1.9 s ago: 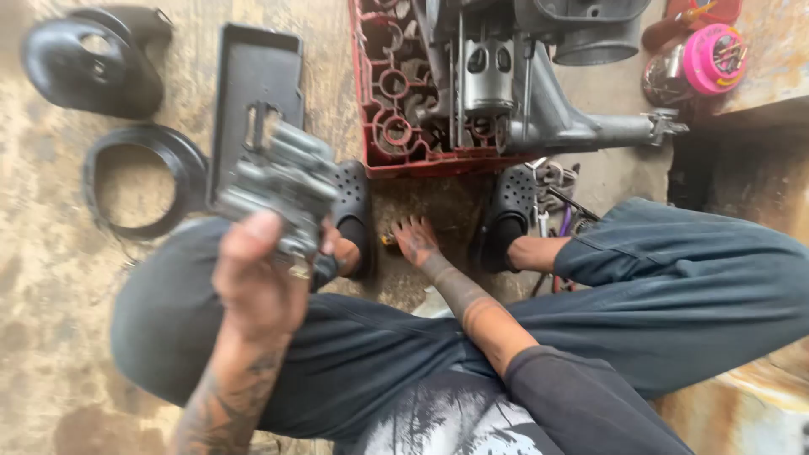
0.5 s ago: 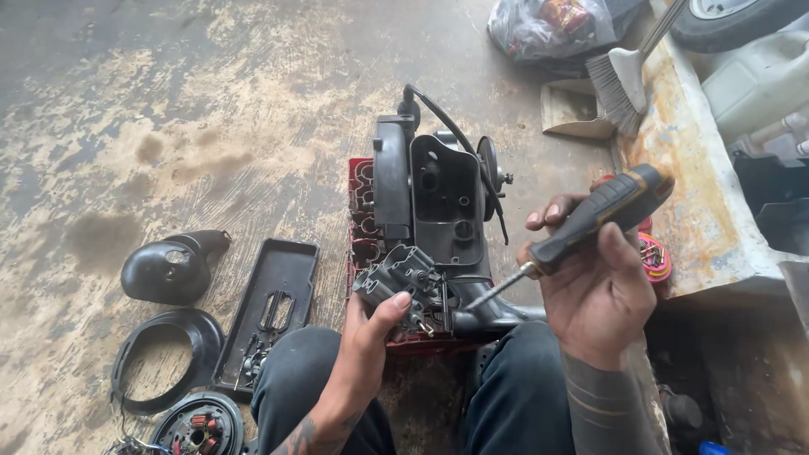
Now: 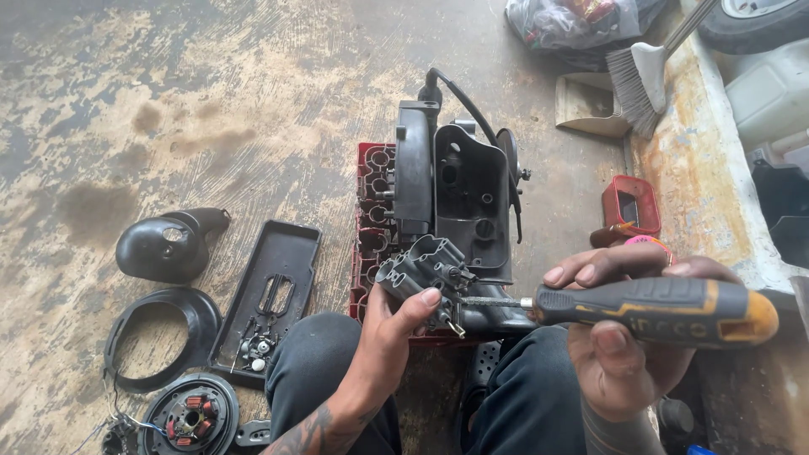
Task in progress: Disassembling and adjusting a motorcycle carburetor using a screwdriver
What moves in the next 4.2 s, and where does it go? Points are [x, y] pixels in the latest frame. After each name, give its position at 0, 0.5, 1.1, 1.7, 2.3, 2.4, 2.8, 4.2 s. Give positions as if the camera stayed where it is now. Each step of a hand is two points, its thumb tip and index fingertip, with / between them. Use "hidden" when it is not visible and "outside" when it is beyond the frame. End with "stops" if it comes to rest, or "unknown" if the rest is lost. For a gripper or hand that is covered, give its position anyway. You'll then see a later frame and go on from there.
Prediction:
grey metal carburetor body: [423, 274] [406, 275] [401, 272] [368, 260] [344, 266] [348, 265] [347, 264] [339, 267]
black and orange screwdriver: [613, 308] [579, 323] [562, 312] [526, 304] [498, 320] [504, 324] [505, 324] [495, 316]
left hand: [433, 292]/[426, 288] [418, 294]/[414, 265] [421, 289]/[413, 262] [391, 280]/[376, 259] [367, 281]/[350, 272] [376, 286]/[349, 255] [375, 285]/[347, 252] [369, 291]/[333, 267]
right hand: [605, 321]/[675, 277] [572, 342]/[639, 296] [554, 305]/[713, 281] [564, 331]/[626, 273] [548, 362]/[582, 306] [542, 372]/[599, 308] [558, 363]/[598, 317] [553, 339]/[573, 251]

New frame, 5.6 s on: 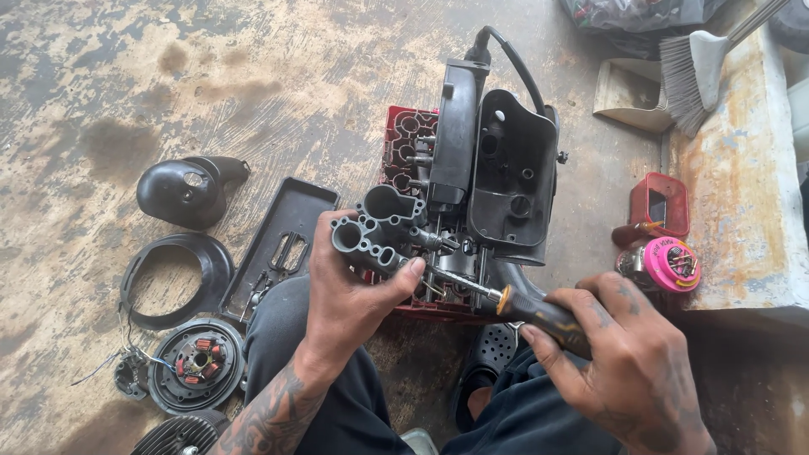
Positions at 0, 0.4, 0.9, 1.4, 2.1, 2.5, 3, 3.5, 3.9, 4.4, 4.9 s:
grey metal carburetor body: [384, 230] [384, 233] [391, 237] [385, 236] [390, 243] [403, 249] [400, 248] [402, 250] [400, 248] [411, 252] [393, 236]
black and orange screwdriver: [523, 306] [522, 306] [521, 313] [522, 319] [514, 326] [525, 321] [518, 333] [519, 331] [522, 327] [529, 335] [516, 356]
left hand: [417, 265]/[370, 229] [421, 268]/[373, 231] [424, 273]/[376, 229] [418, 274]/[375, 229] [424, 281]/[374, 231] [435, 286]/[382, 236] [433, 287]/[384, 234] [434, 289]/[383, 235] [434, 286]/[380, 234] [442, 294]/[392, 235] [422, 266]/[385, 234]
right hand: [530, 329]/[552, 298] [527, 329]/[542, 294] [526, 330]/[530, 297] [540, 325]/[525, 320] [516, 342]/[505, 327] [517, 349]/[524, 302] [508, 355]/[498, 328] [512, 354]/[503, 326] [513, 347]/[531, 316] [498, 342]/[538, 319] [505, 379]/[500, 364]

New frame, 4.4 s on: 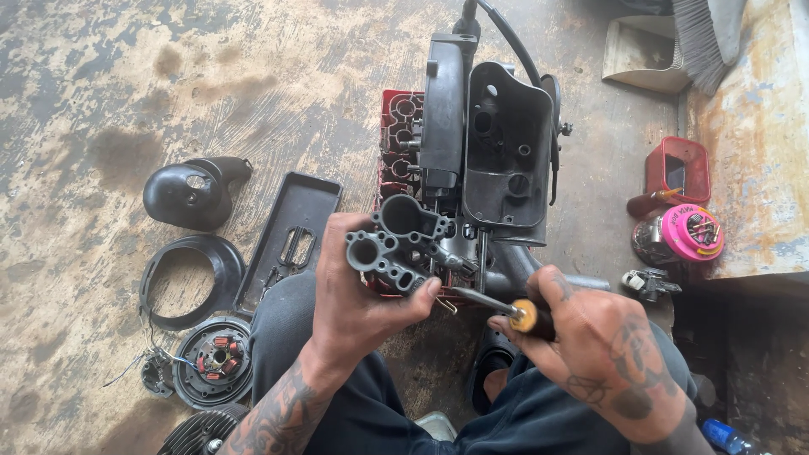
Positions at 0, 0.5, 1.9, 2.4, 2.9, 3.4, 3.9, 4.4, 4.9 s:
grey metal carburetor body: [398, 243] [380, 226] [380, 249] [384, 248] [386, 235] [397, 240] [389, 237] stops
black and orange screwdriver: [530, 318] [514, 342] [493, 364] [484, 359] [481, 335] [500, 344] [497, 326] stops
left hand: [433, 283]/[377, 226] [412, 255]/[372, 225] [424, 285]/[358, 223] [423, 282]/[359, 225] [422, 264]/[362, 218] [430, 274]/[376, 221] [423, 268]/[367, 221] stops
right hand: [498, 328]/[539, 302] [503, 367]/[499, 351] [494, 366]/[448, 348] [489, 372]/[454, 327] [482, 353]/[470, 302] [488, 361]/[498, 375] [487, 347]/[488, 307] [480, 351]/[491, 349] [491, 346]/[496, 307]

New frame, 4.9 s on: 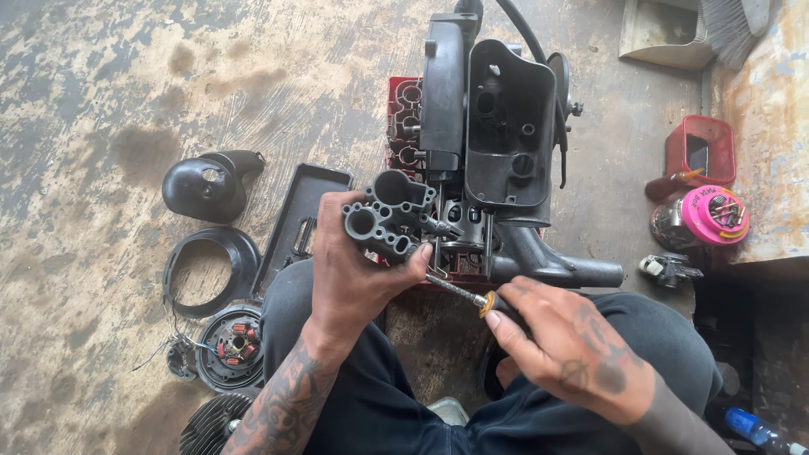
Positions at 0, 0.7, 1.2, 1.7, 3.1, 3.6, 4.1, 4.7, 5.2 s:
grey metal carburetor body: [392, 217] [395, 219] [396, 220] [406, 222] [409, 225] [401, 217] [389, 220] stops
black and orange screwdriver: [498, 307] [498, 306] [500, 307] [508, 307] [506, 314] [515, 312] [494, 327] stops
left hand: [425, 247]/[371, 201] [427, 253]/[373, 204] [429, 253]/[376, 206] [436, 254]/[385, 204] [438, 260]/[389, 209] [429, 250]/[392, 208] [428, 255]/[374, 208] stops
right hand: [493, 326]/[499, 288] [496, 328]/[501, 284] [479, 324]/[503, 319] [488, 319]/[505, 314] [479, 330]/[494, 300] [499, 328]/[522, 347] [476, 335]/[506, 377] stops

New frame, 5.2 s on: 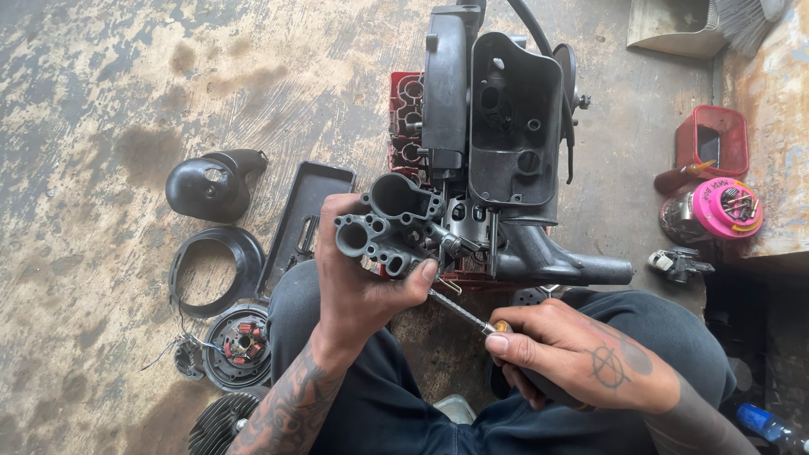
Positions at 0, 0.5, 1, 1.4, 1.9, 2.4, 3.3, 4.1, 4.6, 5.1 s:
grey metal carburetor body: [389, 225] [390, 231] [399, 226] [401, 227] [410, 228] [415, 228] [399, 224] [389, 219] [392, 221] [406, 225]
black and orange screwdriver: [499, 331] [508, 315] [508, 320] [508, 323] [516, 315] [517, 318] [508, 320] [509, 328] [501, 324] [520, 316]
left hand: [429, 262]/[370, 207] [430, 264]/[367, 209] [432, 259]/[374, 208] [433, 261]/[377, 207] [439, 265]/[386, 207] [443, 263]/[393, 209] [434, 260]/[381, 208] [422, 254]/[375, 211] [427, 258]/[373, 208] [440, 260]/[384, 209]
right hand: [483, 342]/[513, 378] [475, 335]/[503, 304] [494, 341]/[516, 288] [489, 344]/[518, 331] [496, 337]/[527, 317] [497, 333]/[513, 340] [485, 341]/[505, 327] [492, 346]/[491, 344] [477, 339]/[481, 339] [493, 332]/[520, 330]

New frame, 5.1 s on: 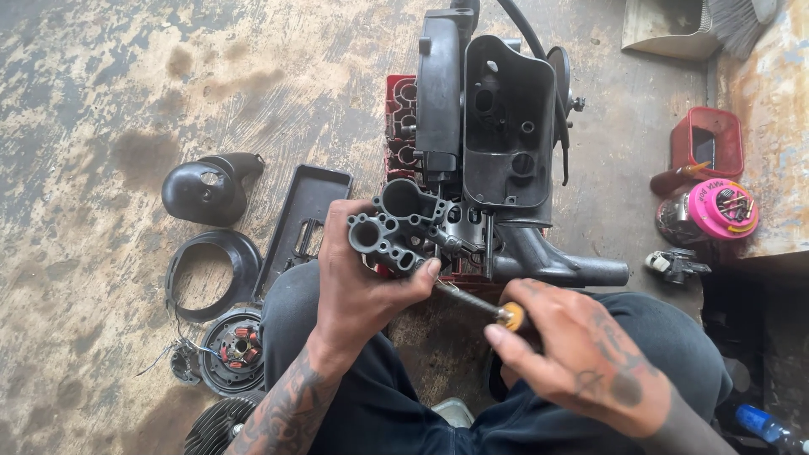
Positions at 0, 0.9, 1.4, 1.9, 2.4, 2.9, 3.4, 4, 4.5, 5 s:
grey metal carburetor body: [399, 227] [369, 229] [360, 222] [365, 224] [369, 227] [382, 225] [397, 233] [403, 233] [401, 231] [395, 228]
black and orange screwdriver: [514, 317] [517, 323] [500, 336] [504, 328] [503, 327] [506, 310] [510, 310] [514, 313] [517, 317] [504, 324]
left hand: [434, 262]/[377, 211] [407, 266]/[350, 210] [401, 253]/[346, 207] [406, 260]/[348, 209] [411, 263]/[347, 209] [421, 258]/[354, 207] [432, 265]/[370, 211] [434, 267]/[378, 212] [434, 267]/[379, 209] [429, 262]/[372, 208]
right hand: [488, 334]/[515, 332] [513, 349]/[500, 314] [502, 355]/[463, 308] [519, 361]/[493, 307] [512, 354]/[495, 310] [500, 327]/[497, 285] [490, 332]/[499, 289] [497, 328]/[512, 308] [491, 338]/[514, 292] [487, 346]/[513, 312]

